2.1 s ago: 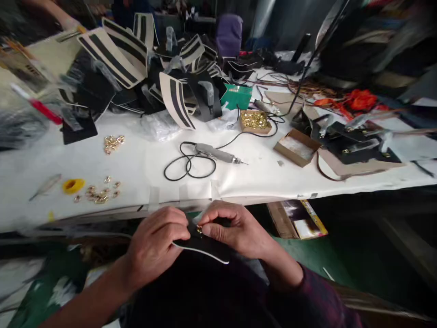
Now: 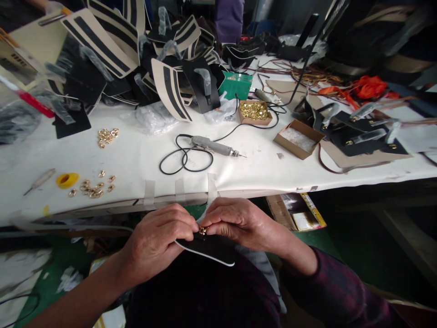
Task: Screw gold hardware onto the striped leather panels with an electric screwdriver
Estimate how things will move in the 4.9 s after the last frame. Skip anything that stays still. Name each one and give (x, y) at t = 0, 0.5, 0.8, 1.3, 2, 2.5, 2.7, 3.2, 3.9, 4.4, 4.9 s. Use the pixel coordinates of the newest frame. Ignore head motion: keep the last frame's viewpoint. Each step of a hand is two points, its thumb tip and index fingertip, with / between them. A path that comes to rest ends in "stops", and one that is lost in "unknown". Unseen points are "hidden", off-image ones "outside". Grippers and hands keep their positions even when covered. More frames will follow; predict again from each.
black and beige striped leather panel with gold fittings: (206, 248) (211, 251) (210, 250) (209, 248) (205, 244) (201, 234) (195, 234) (188, 222) (193, 216) (191, 219) (191, 221)
gold metal ring fitting: (203, 231) (206, 234) (206, 234) (203, 232) (199, 226) (195, 220) (192, 218) (188, 216) hidden hidden hidden
left hand: (189, 228)/(190, 244) (189, 230)/(194, 246) (188, 232)/(194, 246) (186, 229)/(194, 243) (185, 231)/(195, 239) (186, 224)/(192, 230) (184, 222)/(189, 227) (181, 221)/(186, 219) (193, 178)/(192, 173) (190, 183)/(192, 179) (193, 182)/(194, 180)
right hand: (207, 238)/(199, 233) (202, 236)/(205, 233) (200, 233)/(206, 233) (200, 228)/(210, 232) (195, 233)/(201, 231) (202, 214)/(198, 206) (198, 242)/(194, 218) (191, 229)/(184, 218) (198, 174)/(202, 176) (198, 175)/(200, 171) (200, 174)/(200, 165)

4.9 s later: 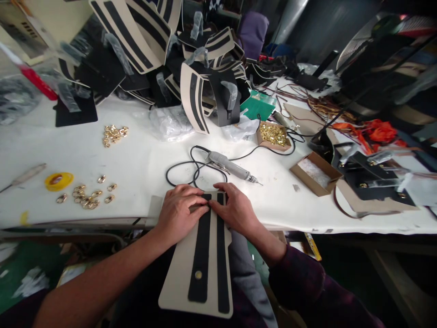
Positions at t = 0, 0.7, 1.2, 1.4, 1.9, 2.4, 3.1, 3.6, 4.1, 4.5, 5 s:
gray corded electric screwdriver: (231, 168) (231, 153) (254, 160) (255, 168) (253, 175) (240, 179) (233, 179) (228, 174) stops
right hand: (215, 199)/(215, 187) (228, 162)/(232, 156) (225, 163)/(238, 173) (227, 169)/(237, 176) (218, 183)/(220, 185) (204, 186)/(215, 190) (196, 186)/(208, 192) stops

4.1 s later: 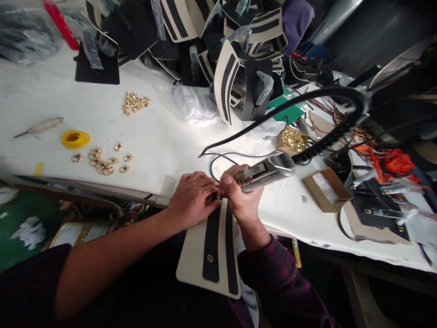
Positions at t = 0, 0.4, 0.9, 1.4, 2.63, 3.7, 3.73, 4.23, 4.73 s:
black and beige striped leather panel with gold fittings: (210, 246) (210, 246) (209, 247) (208, 243) (222, 261) (199, 260) (199, 259) (200, 235) (158, 245)
gray corded electric screwdriver: (262, 174) (264, 175) (265, 175) (258, 170) (249, 168) stops
left hand: (220, 199)/(219, 196) (219, 199)/(219, 196) (218, 198)/(219, 194) (218, 200)/(219, 191) (221, 220)/(214, 194) (176, 243)/(174, 224) (175, 244)/(174, 225) (166, 231)/(165, 206) unknown
right hand: (221, 176)/(230, 184) (223, 177)/(231, 185) (223, 178)/(230, 186) (230, 176)/(231, 184) unknown

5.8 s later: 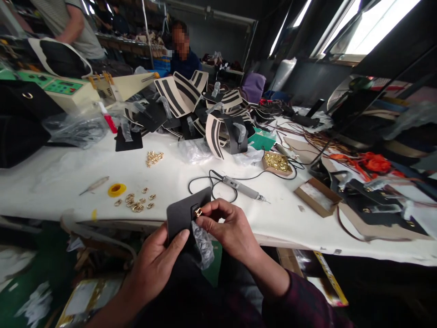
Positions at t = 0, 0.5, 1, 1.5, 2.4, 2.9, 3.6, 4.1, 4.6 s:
black and beige striped leather panel with gold fittings: (188, 223) (212, 229) (217, 244) (217, 245) (222, 248) (222, 241) (214, 219) (216, 227) (220, 228)
gold metal ring fitting: (198, 212) (219, 219) (223, 228) (223, 226) (228, 228) (214, 197) (209, 186) (213, 193) (218, 196)
left hand: (186, 229)/(189, 215) (208, 227)/(207, 219) (215, 234)/(216, 228) (213, 233)/(215, 225) (216, 234)/(216, 223) (206, 208)/(210, 205) (221, 240)/(217, 234) (221, 239)/(216, 246) (221, 239)/(218, 244)
right hand: (197, 219)/(203, 216) (222, 224)/(217, 223) (226, 227)/(220, 230) (225, 228)/(221, 224) (229, 233)/(226, 223) (239, 244)/(232, 249) (231, 250)/(232, 244) (236, 257)/(229, 254) (242, 264)/(229, 260)

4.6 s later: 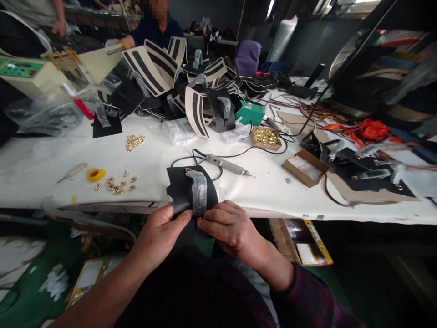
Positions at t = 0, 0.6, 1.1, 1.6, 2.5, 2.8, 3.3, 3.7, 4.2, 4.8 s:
black and beige striped leather panel with gold fittings: (191, 200) (202, 208) (351, 187) (347, 150) stops
black and beige striped leather panel: (197, 112) (197, 112) (197, 112) (197, 112) (196, 104) (183, 107) (117, 235) (107, 252) (102, 244) (116, 228)
gold metal ring fitting: (188, 169) (199, 169) hidden hidden hidden hidden hidden hidden hidden hidden
gold metal ring fitting: hidden hidden hidden hidden hidden hidden hidden (128, 178) (131, 176) (119, 205)
left hand: (192, 211)/(193, 216) (200, 214)/(202, 209) unknown
right hand: (208, 230)/(196, 227) (227, 225)/(216, 224) (374, 196)/(356, 194) (321, 149)/(322, 152) (193, 120)/(194, 110) (186, 115)/(189, 119) (132, 240)/(133, 242) (132, 180)/(129, 178) (131, 176)/(134, 177) (121, 204)/(120, 204)

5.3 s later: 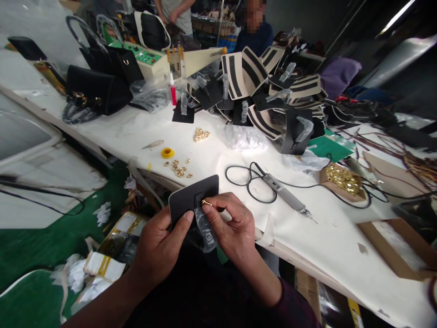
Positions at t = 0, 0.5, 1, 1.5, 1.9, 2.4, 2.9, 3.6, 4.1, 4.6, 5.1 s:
black and beige striped leather panel: (196, 217) (203, 215) (212, 212) (240, 225) (275, 270) (261, 276) (253, 256) (259, 253) (266, 252) (272, 237) (270, 235)
gold metal ring fitting: (206, 202) (209, 208) (215, 208) (228, 211) hidden hidden hidden hidden hidden hidden hidden
left hand: (192, 211)/(194, 203) (197, 221)/(202, 206) (203, 230)/(211, 210) (209, 238)/(226, 214) (249, 222)/(259, 213) (248, 224)/(254, 217) (249, 222)/(254, 215) (254, 219)/(257, 215) (252, 219)/(254, 215) stops
right hand: (207, 206)/(205, 206) (210, 211)/(205, 212) (215, 213)/(213, 214) (216, 236)/(226, 213) (268, 221)/(260, 219) (257, 224)/(255, 224) (256, 221)/(259, 221) (262, 218)/(265, 224) (316, 219)/(311, 220) (348, 184)/(347, 184) (304, 188)/(303, 185)

